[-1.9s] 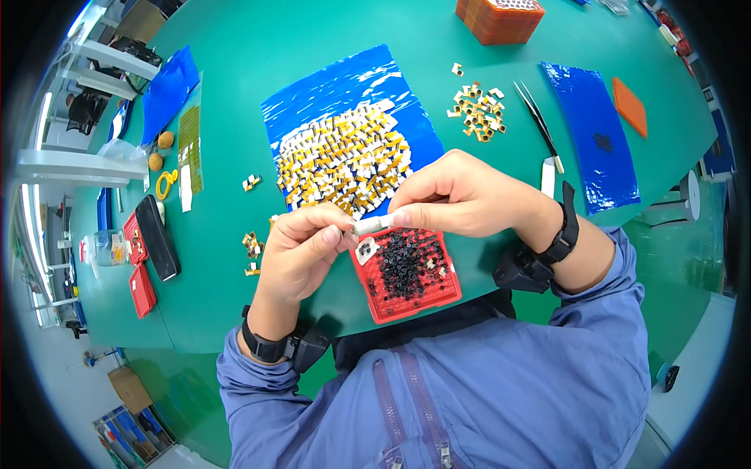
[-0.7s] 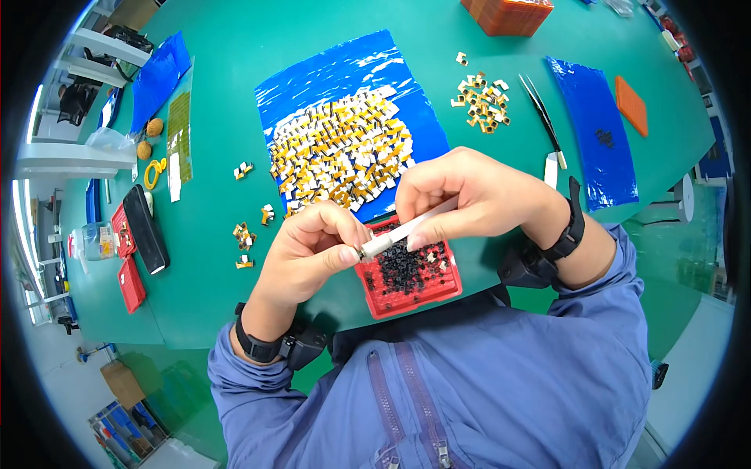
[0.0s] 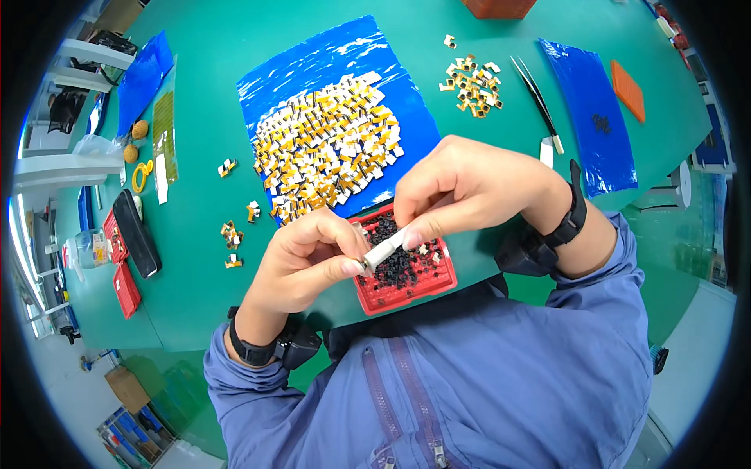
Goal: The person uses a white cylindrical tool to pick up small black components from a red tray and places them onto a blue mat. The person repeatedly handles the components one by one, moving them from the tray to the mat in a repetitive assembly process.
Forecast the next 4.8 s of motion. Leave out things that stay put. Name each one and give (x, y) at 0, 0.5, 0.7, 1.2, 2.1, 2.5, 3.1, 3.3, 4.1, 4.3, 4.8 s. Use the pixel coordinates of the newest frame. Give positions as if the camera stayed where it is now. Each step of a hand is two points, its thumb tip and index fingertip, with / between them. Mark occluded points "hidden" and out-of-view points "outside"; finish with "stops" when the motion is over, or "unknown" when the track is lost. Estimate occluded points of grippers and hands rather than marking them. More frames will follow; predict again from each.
white cylindrical pen tool: (399, 239) (404, 189) (403, 189) (401, 188) (377, 209) (467, 69) (432, 107) (421, 157) (393, 213) (393, 219) (399, 222)
small gold and white flex component: (251, 217) (251, 217) (251, 217) (251, 217) (251, 217) (251, 217) hidden hidden (340, 241) (342, 243) (349, 252)
left hand: (357, 269)/(348, 260) (363, 272)/(360, 271) (362, 276)/(358, 276) (355, 285)/(358, 277) (352, 229)/(355, 213) (223, 192)/(216, 182) (257, 201)/(245, 201) (247, 194)/(238, 195) (330, 245)/(324, 232) (331, 247)/(325, 234) (339, 255)/(332, 243)
right hand: (412, 246)/(414, 234) (405, 206)/(414, 192) (401, 204)/(412, 192) (399, 203)/(414, 192) (382, 226)/(377, 207) (467, 75)/(473, 70) (430, 119)/(443, 111) (417, 174)/(427, 160) (394, 228)/(399, 215) (398, 239)/(404, 223) (402, 234)/(402, 221)

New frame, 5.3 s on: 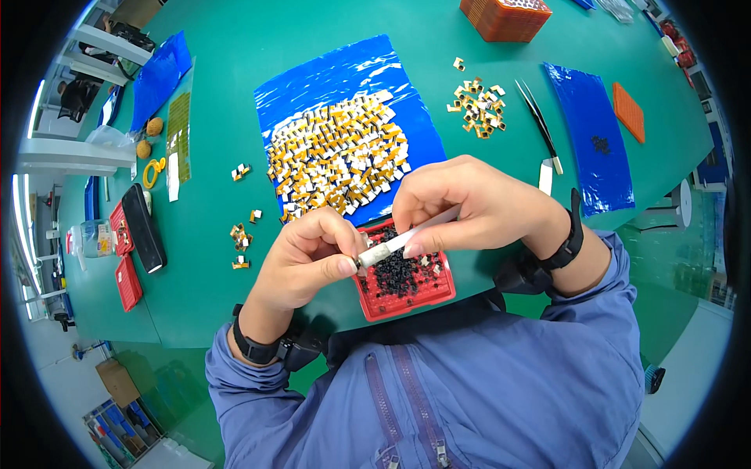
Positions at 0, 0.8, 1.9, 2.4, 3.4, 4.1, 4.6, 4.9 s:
white cylindrical pen tool: (407, 237) (422, 211) (419, 209) (415, 207) (418, 226) (426, 220) (429, 216) (432, 221)
small gold and white flex component: (359, 266) (377, 287) hidden hidden hidden hidden hidden hidden
small gold and white flex component: (255, 216) (255, 216) (255, 216) (255, 216) (364, 247) (359, 250) (359, 252) (361, 257)
left hand: (353, 267)/(344, 258) (370, 285)/(364, 287) (346, 229)/(340, 224) (352, 214)/(345, 207) (362, 242)/(359, 232) (373, 246)/(370, 237) (371, 247)/(366, 238) (376, 253)/(372, 244)
right hand: (408, 247)/(413, 239) (423, 237)/(423, 212) (425, 223)/(421, 211) (421, 218)/(417, 208) (417, 234)/(411, 228) (421, 226)/(424, 222) (424, 238)/(423, 221) (426, 238)/(427, 226)

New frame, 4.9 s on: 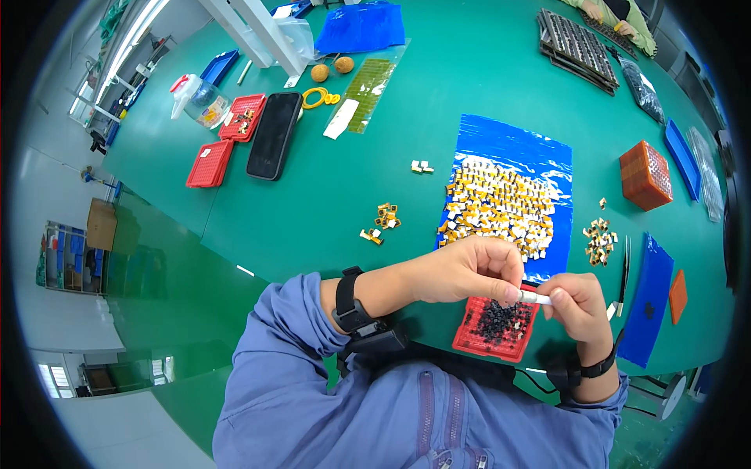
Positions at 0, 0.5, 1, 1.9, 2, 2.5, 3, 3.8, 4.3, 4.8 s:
white cylindrical pen tool: (544, 299) (539, 303) (528, 305) (544, 285) (548, 278) (524, 305) (519, 307) (537, 305) (537, 298) (537, 298)
small gold and white flex component: (519, 295) (518, 299) (509, 303) (497, 306) (496, 304) (490, 307) (490, 311) (487, 320) (486, 325) (487, 327)
left hand: (514, 299)/(513, 291) (509, 305)/(510, 294) (500, 305)/(500, 296) (490, 310)/(489, 301) (487, 306)/(489, 299) (482, 308)/(486, 301) (485, 312)/(486, 301) (479, 320)/(484, 314) (473, 326)/(485, 323) (472, 329)/(486, 326)
right hand: (534, 308)/(538, 300) (534, 315)/(539, 305) (534, 309)/(534, 302) (540, 297)/(548, 286) (543, 290)/(552, 279) (531, 303)/(531, 304) (526, 315)/(526, 308) (534, 317)/(537, 306) (533, 310)/(539, 297) (535, 308)/(540, 295)

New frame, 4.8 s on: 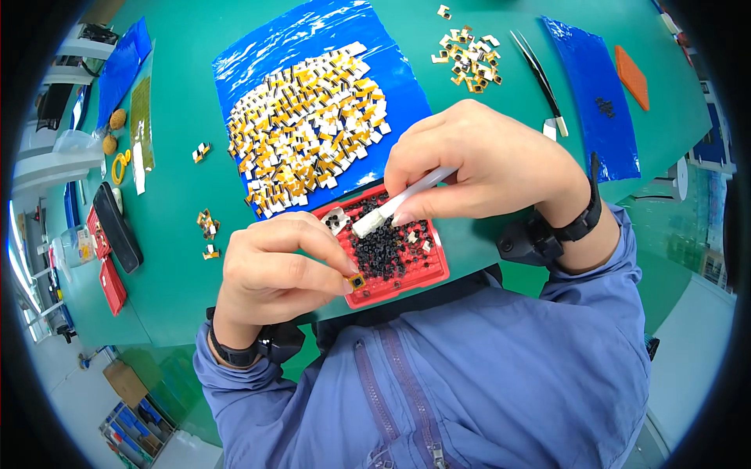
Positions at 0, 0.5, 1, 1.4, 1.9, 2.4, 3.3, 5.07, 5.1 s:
white cylindrical pen tool: (402, 199) (403, 200) (402, 200) (398, 157) (626, 72) (538, 161) (438, 176) (433, 224) (433, 224)
blade with white taped handle: (550, 130) (550, 130) (550, 130) (550, 130) (550, 130) (540, 148) (382, 153) (370, 216) (370, 216)
small gold and white flex component: (357, 281) (357, 288) (358, 287) (350, 281) (322, 244) (319, 234) (315, 217) (332, 227) (331, 227)
left hand: (343, 291)/(346, 286) (346, 297)/(345, 291) (348, 301)/(348, 294) (344, 290)/(341, 281) (320, 248)/(317, 242) (311, 237)/(303, 232) (313, 223)/(305, 216) (317, 248)/(322, 243) (317, 248)/(323, 242)
right hand: (407, 216)/(408, 191) (408, 217)/(410, 191) (408, 217)/(410, 191) (396, 177)/(386, 154) (568, 70)/(571, 62) (549, 170)/(557, 169) (426, 180)/(379, 145) (414, 227)/(364, 205) (414, 227)/(364, 205)

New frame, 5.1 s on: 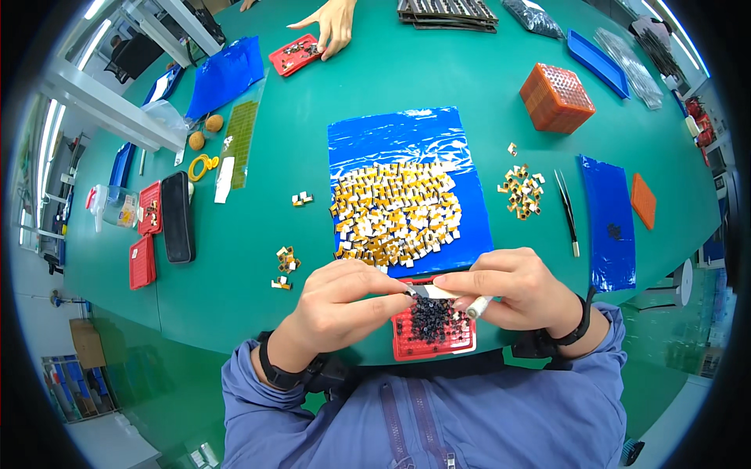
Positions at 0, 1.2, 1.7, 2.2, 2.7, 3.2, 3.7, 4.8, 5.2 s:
white cylindrical pen tool: (481, 304) (483, 310) (485, 318) (484, 321) (483, 327) (483, 330) (481, 339) (494, 342) (495, 346)
blade with white taped handle: (440, 291) (440, 301) (438, 309) (437, 311) (435, 316) (436, 322) (439, 326) (445, 341) (441, 348)
small gold and white flex component: (412, 292) (406, 302) (402, 304) (398, 304) (399, 307) (406, 310) (410, 316) (408, 343) (412, 356)
left hand: (393, 305)/(406, 301) (393, 317)/(400, 309) (391, 312)/(401, 311) (395, 307)/(402, 311) (390, 310)/(402, 312) (388, 326)/(403, 318) (394, 328)/(405, 327) (404, 345)/(410, 351) (401, 360)/(413, 362)
right hand: (466, 304)/(442, 282) (461, 315)/(443, 290) (462, 319)/(443, 298) (465, 318)/(445, 299) (465, 321)/(444, 302) (463, 329)/(446, 308) (469, 333)/(449, 314) (465, 343)/(451, 323) (465, 348)/(451, 331)

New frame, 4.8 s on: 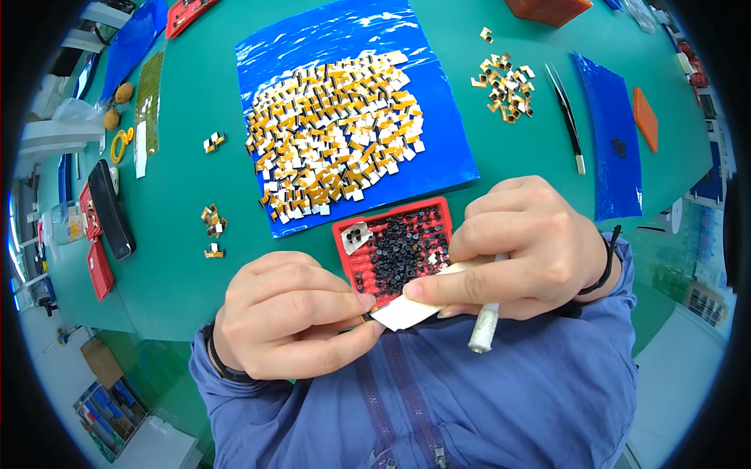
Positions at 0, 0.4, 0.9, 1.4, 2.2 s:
white cylindrical pen tool: (489, 307) (491, 312) (487, 312) (492, 294) (494, 288)
blade with white taped handle: (420, 303) (419, 312) (423, 310) (416, 292) (424, 280)
small gold and white flex component: (368, 317) (374, 338) (371, 346) (363, 313) (368, 303)
left hand: (365, 318)/(372, 329) (362, 341)/(376, 349) (365, 353)/(376, 356) (357, 324)/(365, 326) (354, 304)/(374, 313)
right hand: (448, 306)/(423, 286) (449, 314)/(426, 298) (448, 311)/(423, 302) (456, 288)/(434, 280) (459, 281)/(440, 269)

